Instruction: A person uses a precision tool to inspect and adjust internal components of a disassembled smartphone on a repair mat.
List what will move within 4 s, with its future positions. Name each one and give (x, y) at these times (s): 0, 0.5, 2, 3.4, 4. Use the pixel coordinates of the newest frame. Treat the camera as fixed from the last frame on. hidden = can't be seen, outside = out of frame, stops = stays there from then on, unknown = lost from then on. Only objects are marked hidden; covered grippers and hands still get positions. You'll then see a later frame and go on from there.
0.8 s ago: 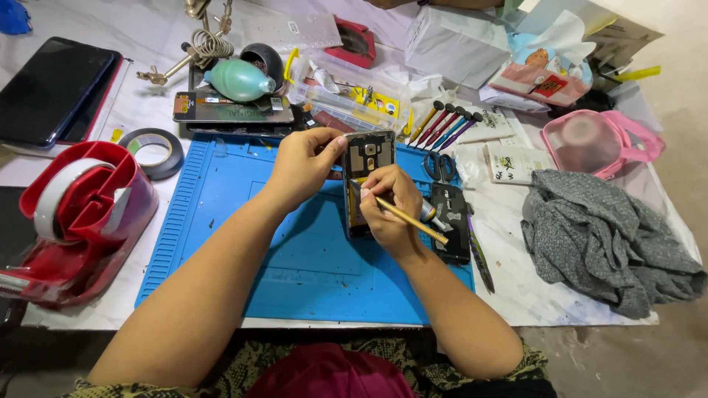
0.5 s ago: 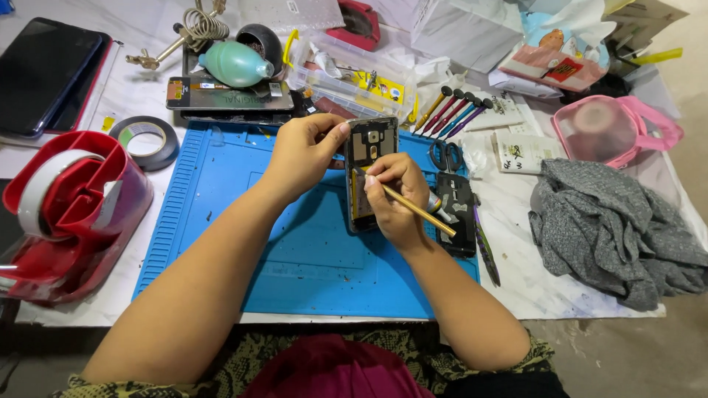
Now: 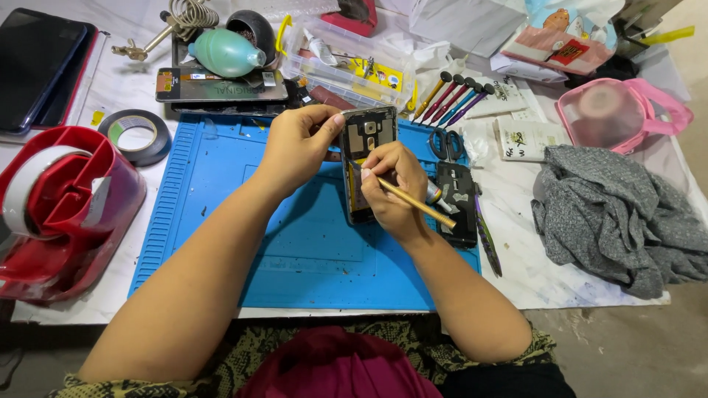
gold-handled precision knife: (412, 200) (409, 202) (409, 203) (408, 202) (403, 215)

